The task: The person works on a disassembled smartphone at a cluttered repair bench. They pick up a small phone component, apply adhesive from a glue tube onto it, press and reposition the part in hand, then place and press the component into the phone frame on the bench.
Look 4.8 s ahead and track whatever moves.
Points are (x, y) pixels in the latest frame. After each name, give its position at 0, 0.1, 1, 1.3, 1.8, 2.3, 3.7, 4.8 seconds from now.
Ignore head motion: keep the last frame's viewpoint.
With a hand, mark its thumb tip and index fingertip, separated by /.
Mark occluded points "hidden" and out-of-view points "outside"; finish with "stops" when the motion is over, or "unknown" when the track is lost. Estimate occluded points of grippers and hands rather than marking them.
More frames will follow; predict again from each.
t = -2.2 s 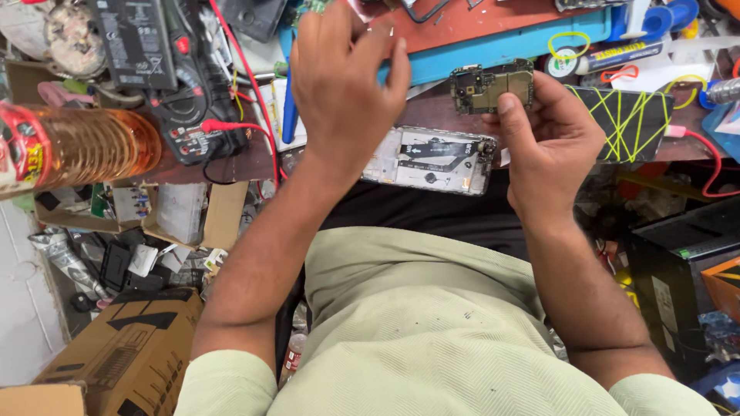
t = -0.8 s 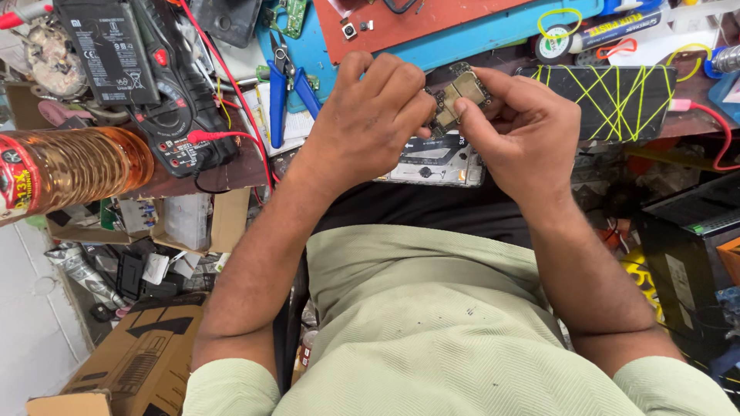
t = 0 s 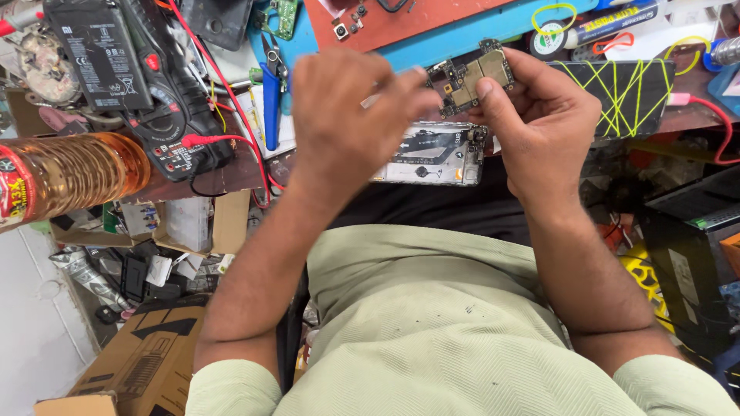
phone motherboard: (469, 79) (465, 82) (488, 86) (496, 84) (406, 160) (418, 73) (459, 87) (459, 87)
open silver phone frame: (423, 154) (423, 154) (423, 154) (423, 154) (423, 154) (347, 152) (416, 158) (436, 135)
left hand: (424, 100)/(410, 70) (444, 123)/(441, 95) (380, 31)/(364, 6) (328, 50)/(315, 44) (344, 198)/(344, 186) (317, 165)/(297, 166) (401, 184)/(392, 144) (410, 178)/(399, 161)
right hand: (484, 84)/(493, 49) (476, 89)/(486, 54) (502, 96)/(512, 58) (515, 91)/(523, 53) (405, 160)/(399, 131) (398, 70)/(383, 42) outside unknown

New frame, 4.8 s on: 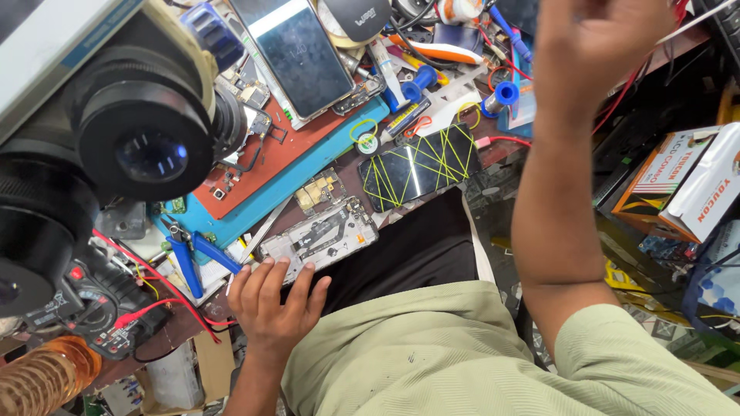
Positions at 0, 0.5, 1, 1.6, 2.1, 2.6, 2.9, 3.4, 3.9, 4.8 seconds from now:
CP-0002 glue tube: hidden hidden hidden hidden hidden (434, 179) (416, 287) (413, 267) (413, 243) (409, 177)
orange glue cap with pin: hidden hidden hidden hidden hidden (342, 205) (350, 250) (364, 328) (346, 301) (273, 283)
yellow patterned plastic sheet: (506, 23) (541, 21) (487, 9) (442, 32) (442, 32) (442, 32) hidden hidden hidden hidden
smartphone with dark screen: (296, 52) (296, 52) (296, 52) (317, 55) (346, 73) (367, 85) stops
left hand: (324, 276)/(308, 266) (316, 272)/(303, 267) (324, 263)/(310, 257) (335, 266)/(318, 259) (335, 278)/(319, 272) (352, 319)/(323, 298) (393, 333)/(377, 296) (389, 325)/(376, 291) (360, 303)/(345, 283) (283, 275)/(277, 273)

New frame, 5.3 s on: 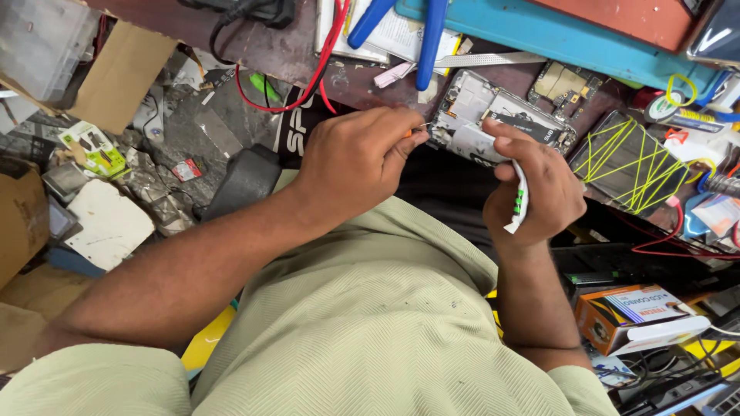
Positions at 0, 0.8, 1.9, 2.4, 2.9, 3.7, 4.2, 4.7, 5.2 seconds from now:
CP-0002 glue tube: (499, 165) (530, 168) (565, 179) (586, 174) (603, 175) (526, 172) (516, 168) (511, 164) (500, 153)
orange glue cap with pin: (407, 134) (408, 135) (413, 144) (409, 146) (413, 133) (419, 171) (413, 182) hidden hidden
left hand: (421, 137)/(416, 126) (422, 139)/(417, 126) (433, 152)/(420, 136) (417, 154)/(398, 155) (424, 139)/(430, 106) (425, 171)/(416, 159) (414, 179)/(400, 178) (418, 188)/(406, 187) (416, 187)/(405, 185)
right hand: (501, 147)/(503, 141) (540, 173)/(537, 144) (586, 164)/(559, 148) (613, 164)/(581, 142) (603, 174)/(596, 138) (530, 173)/(528, 151) (524, 166)/(523, 147) (518, 161)/(516, 143) (506, 142)/(504, 128)

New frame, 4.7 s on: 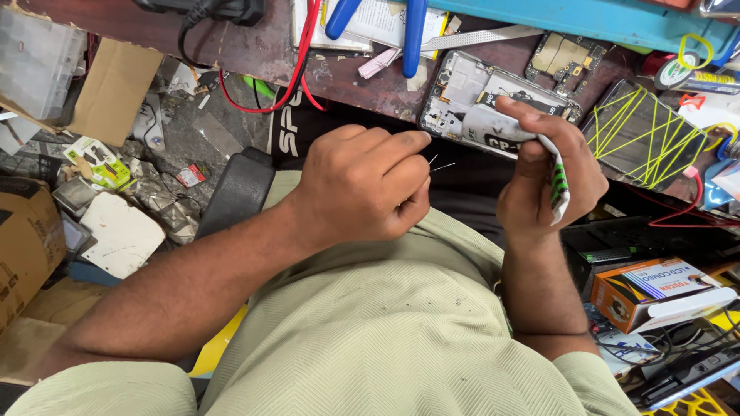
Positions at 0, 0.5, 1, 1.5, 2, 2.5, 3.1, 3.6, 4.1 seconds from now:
CP-0002 glue tube: (523, 141) (510, 129) (529, 143) (523, 136) (613, 127) (642, 154) (657, 168) (644, 177) (710, 202)
orange glue cap with pin: hidden hidden hidden hidden (417, 134) (444, 67) hidden hidden hidden
left hand: (420, 177)/(406, 176) (418, 176)/(405, 175) (415, 170)/(401, 170) (413, 165)/(401, 164) (423, 141)/(413, 122) (446, 83)/(450, 52) (549, 12)/(548, 2) outside (578, 55)/(562, 41)
right hand: (531, 137)/(527, 117) (516, 117)/(512, 101) (540, 139)/(536, 118) (533, 137)/(529, 117) (641, 121)/(613, 103) (661, 140)/(630, 134) (674, 156)/(645, 149) (665, 162)/(633, 157) outside/(730, 184)

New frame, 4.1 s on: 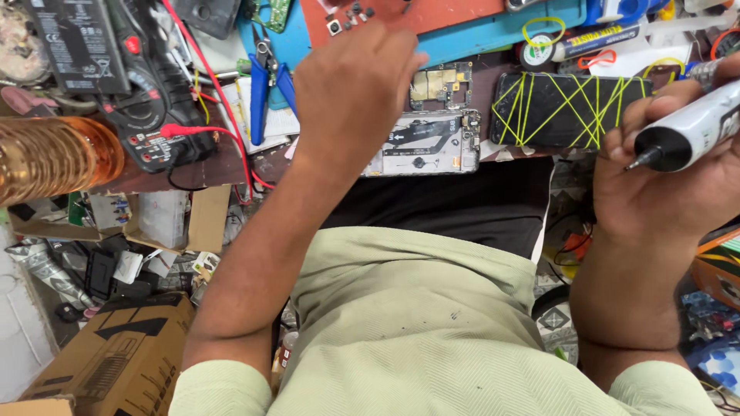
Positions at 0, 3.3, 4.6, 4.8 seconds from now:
CP-0002 glue tube: (700, 125) (288, 206) (275, 202) (266, 199)
left hand: (423, 62)/(397, 61) (303, 193)/(283, 182) (285, 191)/(270, 182) (279, 187)/(262, 179)

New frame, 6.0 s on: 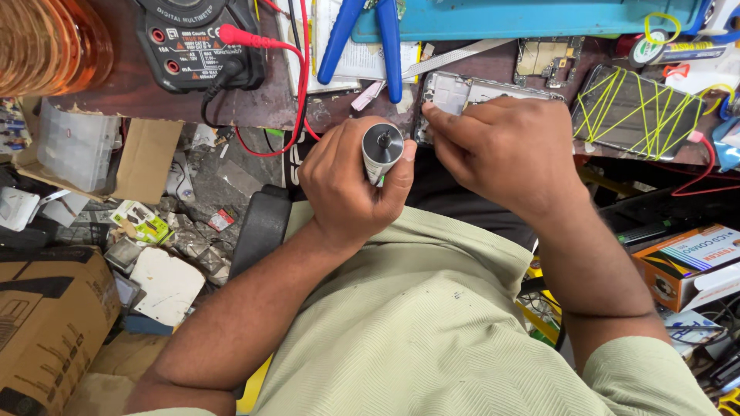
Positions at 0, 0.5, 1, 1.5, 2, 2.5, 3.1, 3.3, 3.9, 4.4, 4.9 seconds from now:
CP-0002 glue tube: (380, 151) (413, 190) (567, 155) (594, 157) (638, 198) (606, 139) (546, 88) (542, 91) (517, 100) (509, 104) (497, 104)
open silver phone frame: (486, 106) (486, 106) (486, 106) (494, 121) (503, 118) (502, 109) (487, 109) stops
left hand: (409, 143)/(388, 135) (438, 186)/(418, 141) (456, 130)/(449, 108) (452, 140)/(456, 114) (450, 142)/(454, 107) (453, 145)/(447, 99) (441, 155)/(438, 103) (441, 155)/(438, 104) (441, 158)/(438, 103) (439, 155)/(436, 103) (438, 155)/(430, 101)
right hand: (437, 130)/(430, 116) (457, 182)/(460, 139) (549, 169)/(565, 132) (579, 163)/(606, 124) (669, 213)/(664, 190) (590, 150)/(590, 114) (503, 90)/(517, 72) (502, 87)/(513, 75) (484, 77)/(494, 74) (494, 74)/(493, 71) (494, 72)/(488, 60)

